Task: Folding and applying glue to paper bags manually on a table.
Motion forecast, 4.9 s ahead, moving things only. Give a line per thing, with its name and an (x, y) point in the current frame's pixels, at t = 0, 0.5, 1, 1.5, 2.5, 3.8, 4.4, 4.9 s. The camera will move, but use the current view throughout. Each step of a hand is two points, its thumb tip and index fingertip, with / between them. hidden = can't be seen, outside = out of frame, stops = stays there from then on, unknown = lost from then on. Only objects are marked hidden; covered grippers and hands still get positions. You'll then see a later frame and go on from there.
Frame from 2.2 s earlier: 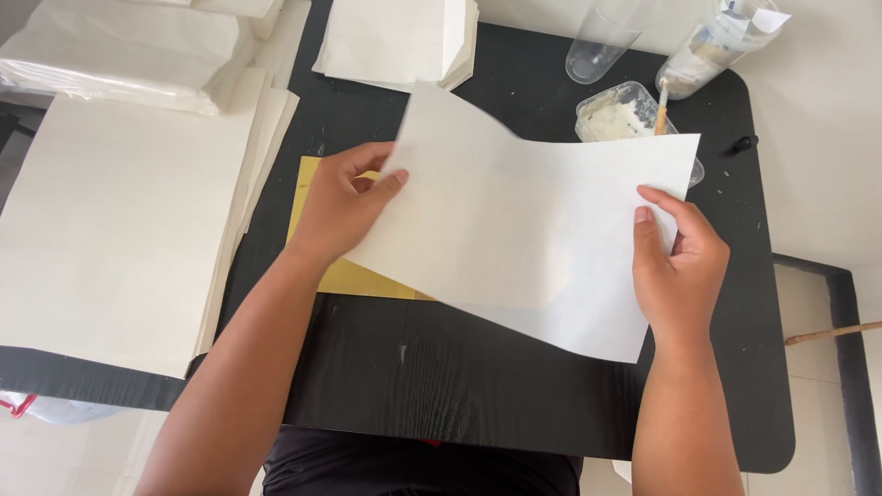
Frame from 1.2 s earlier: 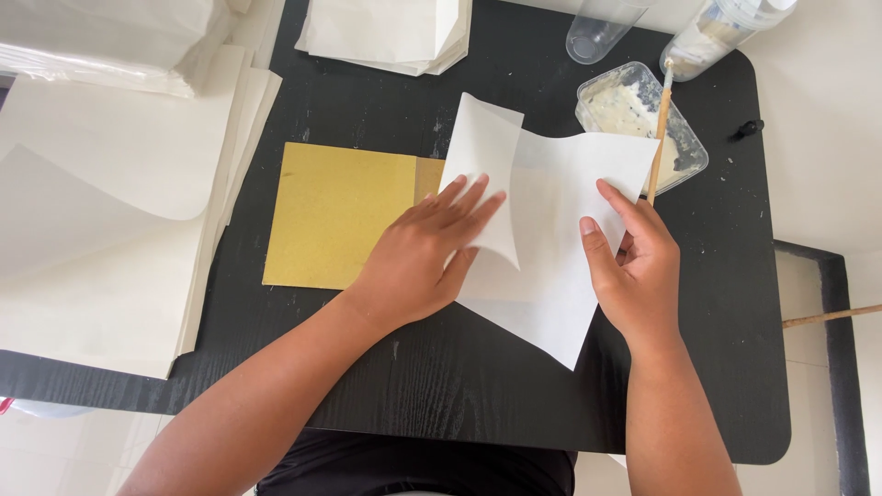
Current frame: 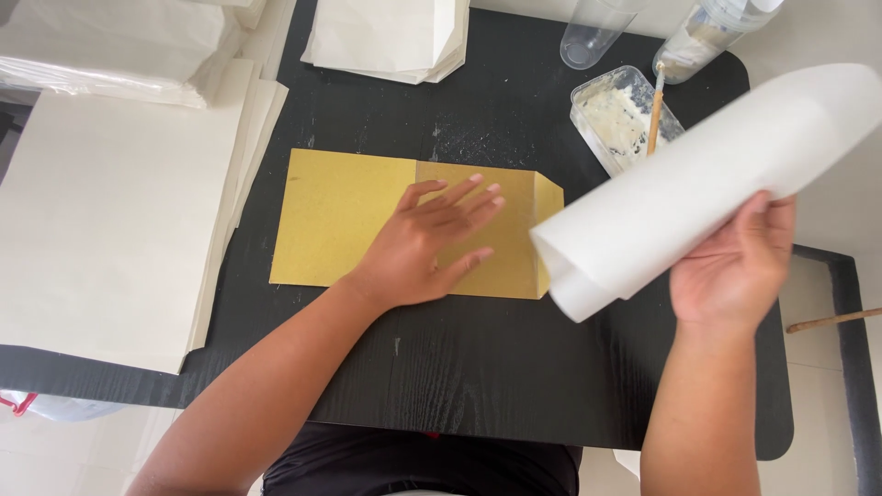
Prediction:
white paper sheet: (703, 186) (761, 207) (765, 216) (586, 213) (507, 308) (530, 265) (529, 246) (532, 251)
yellow cardboard template: (379, 214) (407, 223) (407, 315) outside (404, 306) (435, 273) (443, 262) (448, 270)
left hand: (490, 252)/(503, 205) (513, 232)/(531, 191) (549, 257)/(542, 252) (489, 410)/(481, 400) (390, 104)/(388, 114) (415, 131)/(410, 134) (423, 132)/(418, 132) (425, 143)/(421, 149)
right hand: (758, 196)/(768, 162) (840, 205)/(840, 166) (844, 204)/(842, 171) (610, 224)/(603, 195) (488, 242)/(494, 205) (518, 189)/(520, 152) (526, 181)/(540, 146) (528, 182)/(543, 148)

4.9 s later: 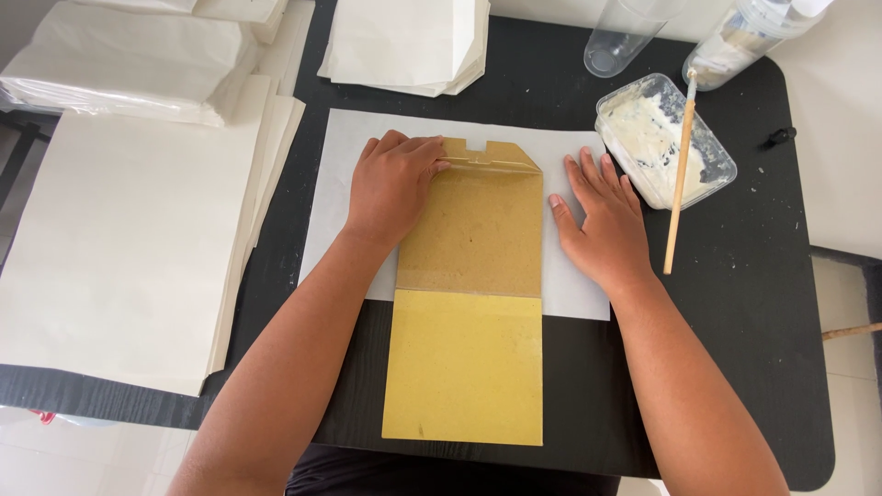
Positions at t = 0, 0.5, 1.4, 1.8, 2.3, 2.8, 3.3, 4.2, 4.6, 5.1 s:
white paper sheet: (554, 269) (463, 136) (469, 142) (469, 139) (468, 141) (467, 142) (466, 143) (382, 195) stops
yellow cardboard template: (469, 292) (469, 301) (469, 308) stops
left hand: (445, 160)/(440, 166) (448, 166)/(442, 175) (448, 168)/(448, 177) (452, 169)/(447, 180) (446, 171)/(445, 180) (446, 174)/(449, 180) (449, 175)/(449, 175) (505, 247)/(500, 190) stops
right hand: (551, 199)/(566, 162) (551, 200)/(569, 163) (553, 204)/(569, 166) (552, 201)/(571, 165) (552, 201)/(569, 164) (552, 201)/(569, 165) (552, 201)/(569, 165) (550, 204)/(572, 162) (581, 196)/(623, 152) (584, 216)/(597, 170)

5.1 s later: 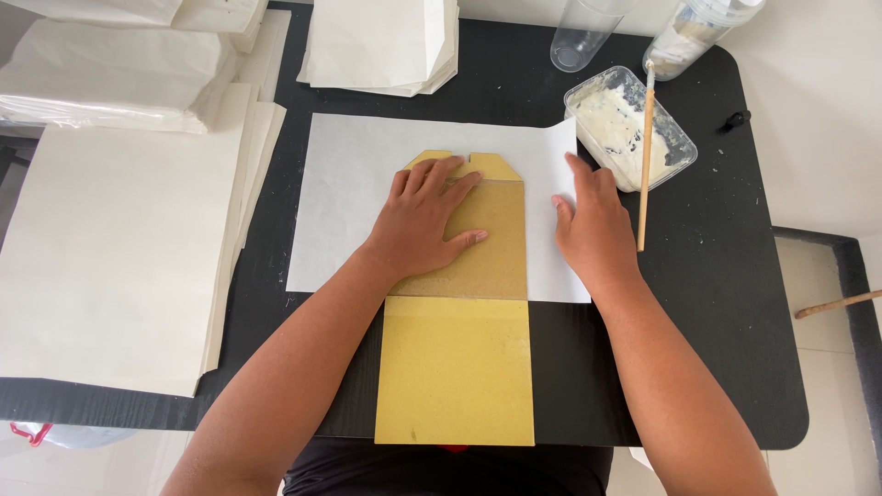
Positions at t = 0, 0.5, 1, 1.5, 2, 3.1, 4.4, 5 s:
left hand: (484, 234)/(475, 179) (482, 234)/(468, 176) (447, 212)/(462, 158) (474, 219)/(466, 176) (474, 221)/(471, 176) (540, 174)/(530, 121) (486, 296)/(494, 254) (483, 291)/(486, 252)
right hand: (560, 201)/(570, 157) (550, 200)/(560, 218) (477, 198)/(485, 212) (515, 243)/(503, 198) (511, 301)/(505, 227) (519, 294)/(512, 223) (492, 182)/(512, 138) (465, 189)/(490, 151)

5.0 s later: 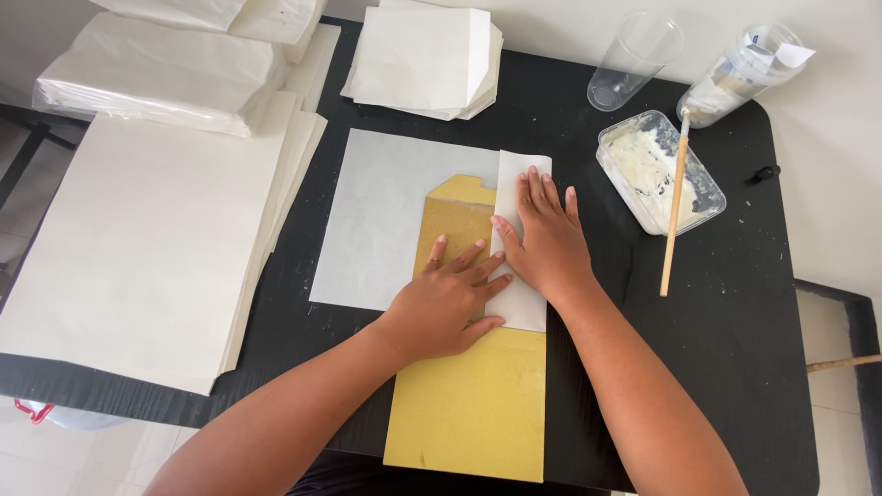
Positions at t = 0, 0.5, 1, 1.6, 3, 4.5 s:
white paper sheet: (400, 220) (407, 224) (408, 232) (407, 228) (496, 251) (525, 241)
left hand: (503, 321)/(508, 281) (412, 214)/(400, 182) (398, 224)/(381, 173) (393, 204)/(379, 180) (495, 249)/(500, 233) (525, 257)/(535, 205)
right hand: (493, 217)/(520, 182) (492, 217)/(524, 182) (494, 218)/(524, 181) (495, 217)/(525, 182) (519, 218)/(526, 180) (546, 221)/(554, 183)

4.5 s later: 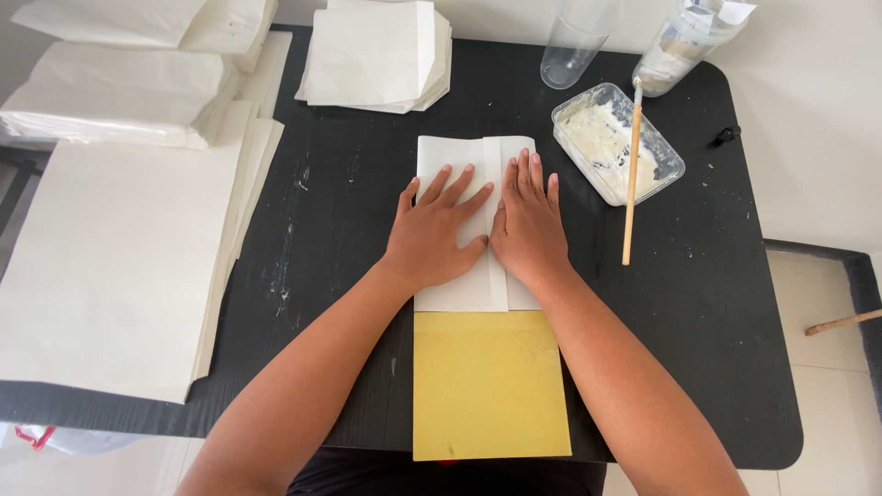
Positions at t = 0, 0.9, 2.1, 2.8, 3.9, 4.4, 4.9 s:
white paper sheet: (485, 225) (483, 223) (473, 238) (478, 230) (479, 224) stops
left hand: (484, 239)/(491, 187) (489, 236)/(487, 183) (518, 198)/(531, 150) (520, 200)/(532, 143) unknown
right hand: (504, 203)/(510, 164) (475, 289)/(497, 215) (470, 300)/(509, 220) stops

